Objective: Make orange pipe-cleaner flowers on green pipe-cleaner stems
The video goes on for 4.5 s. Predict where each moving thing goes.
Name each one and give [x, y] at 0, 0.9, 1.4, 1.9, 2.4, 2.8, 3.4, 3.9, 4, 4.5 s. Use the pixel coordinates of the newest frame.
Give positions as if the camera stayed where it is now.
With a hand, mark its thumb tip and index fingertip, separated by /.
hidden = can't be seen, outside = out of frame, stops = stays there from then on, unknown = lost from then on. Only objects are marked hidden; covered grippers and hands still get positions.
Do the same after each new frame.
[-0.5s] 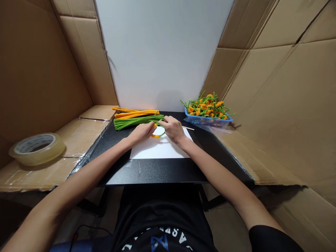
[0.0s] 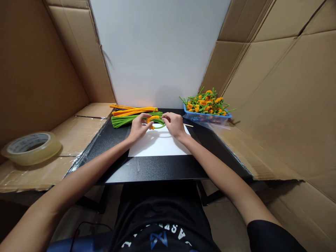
left hand: [155, 122]/[151, 118] [157, 124]/[156, 120] [157, 124]/[156, 121] [155, 122]/[153, 119] [152, 120]/[149, 122] [136, 113]/[134, 118] [155, 121]/[152, 123] [147, 121]/[148, 126] [147, 121]/[148, 126] [156, 124]/[156, 122]
right hand: [164, 118]/[161, 119] [160, 118]/[160, 119] [162, 120]/[161, 116] [161, 120]/[159, 116] [162, 122]/[160, 123] [172, 120]/[171, 122] [162, 124]/[162, 125] [165, 122]/[165, 127] [165, 122]/[166, 127] [159, 124]/[159, 128]

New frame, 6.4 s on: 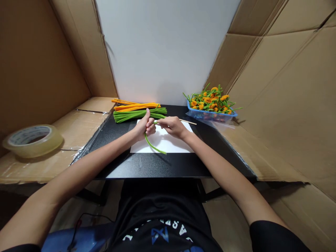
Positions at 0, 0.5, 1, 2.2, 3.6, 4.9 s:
orange pipe-cleaner flower with green stem: [150, 126] [148, 125] [155, 115] [156, 119] [159, 121] [160, 120]
left hand: [147, 104]/[147, 125] [143, 103]/[149, 124] [157, 115]/[155, 114] [157, 119]/[157, 117] [163, 122]/[160, 120] [161, 121]/[163, 119]
right hand: [159, 124]/[156, 125] [159, 124]/[158, 126] [167, 116]/[163, 115] [160, 121]/[157, 125] [159, 124]/[161, 125] [162, 123]/[162, 128]

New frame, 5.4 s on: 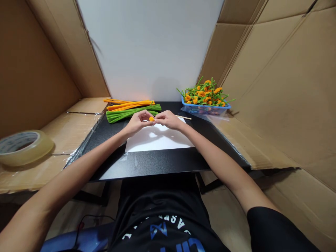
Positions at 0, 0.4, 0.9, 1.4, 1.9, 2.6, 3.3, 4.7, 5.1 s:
left hand: [156, 125]/[153, 119] [153, 120]/[154, 116] [153, 117]/[154, 114] [153, 113]/[154, 114] [155, 116]/[153, 115] [154, 118]/[153, 118] [152, 118]/[153, 120] [153, 117]/[152, 111] [152, 114]/[151, 111]
right hand: [154, 121]/[157, 126] [155, 118]/[157, 123] [154, 116]/[155, 120] [154, 115]/[155, 119] [153, 115]/[155, 119] [154, 117]/[155, 121] [155, 118]/[155, 121] [153, 116]/[151, 119] [154, 116]/[150, 116]

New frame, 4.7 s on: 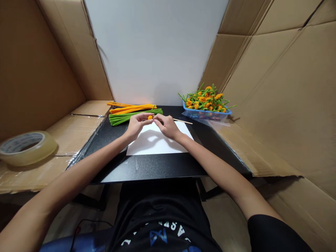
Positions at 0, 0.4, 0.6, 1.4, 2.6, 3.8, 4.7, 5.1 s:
left hand: [155, 121]/[154, 115] [154, 118]/[153, 115] [154, 119]/[153, 115] [153, 117]/[152, 118] [154, 118]/[151, 117] [154, 115]/[150, 121] [157, 121]/[153, 119] [158, 124]/[157, 119]

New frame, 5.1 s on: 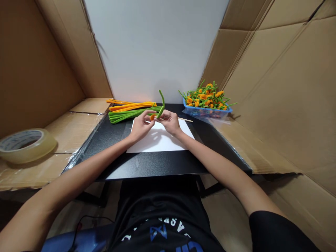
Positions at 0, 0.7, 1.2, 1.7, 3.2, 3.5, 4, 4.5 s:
left hand: [158, 122]/[157, 116] [160, 123]/[157, 115] [159, 123]/[155, 116] [154, 119]/[153, 115] [155, 118]/[151, 117] [152, 113]/[150, 115] stops
right hand: [153, 118]/[157, 119] [155, 116]/[158, 116] [154, 117]/[156, 118] [153, 118]/[155, 119] [153, 117]/[151, 116] [153, 116]/[153, 112] [155, 115]/[154, 116] [154, 116]/[154, 117]

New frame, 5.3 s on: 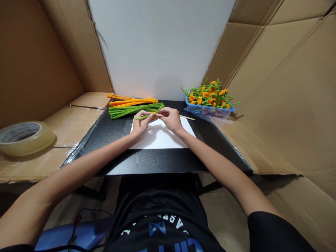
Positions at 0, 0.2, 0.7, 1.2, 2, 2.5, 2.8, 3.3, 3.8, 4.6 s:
left hand: [156, 113]/[152, 115] [156, 113]/[151, 115] [157, 115]/[151, 117] [158, 115]/[152, 116] [158, 115]/[152, 116] [159, 114]/[151, 116] [159, 115]/[152, 117] [160, 115]/[154, 117] [159, 115]/[154, 116] [159, 123]/[160, 122]

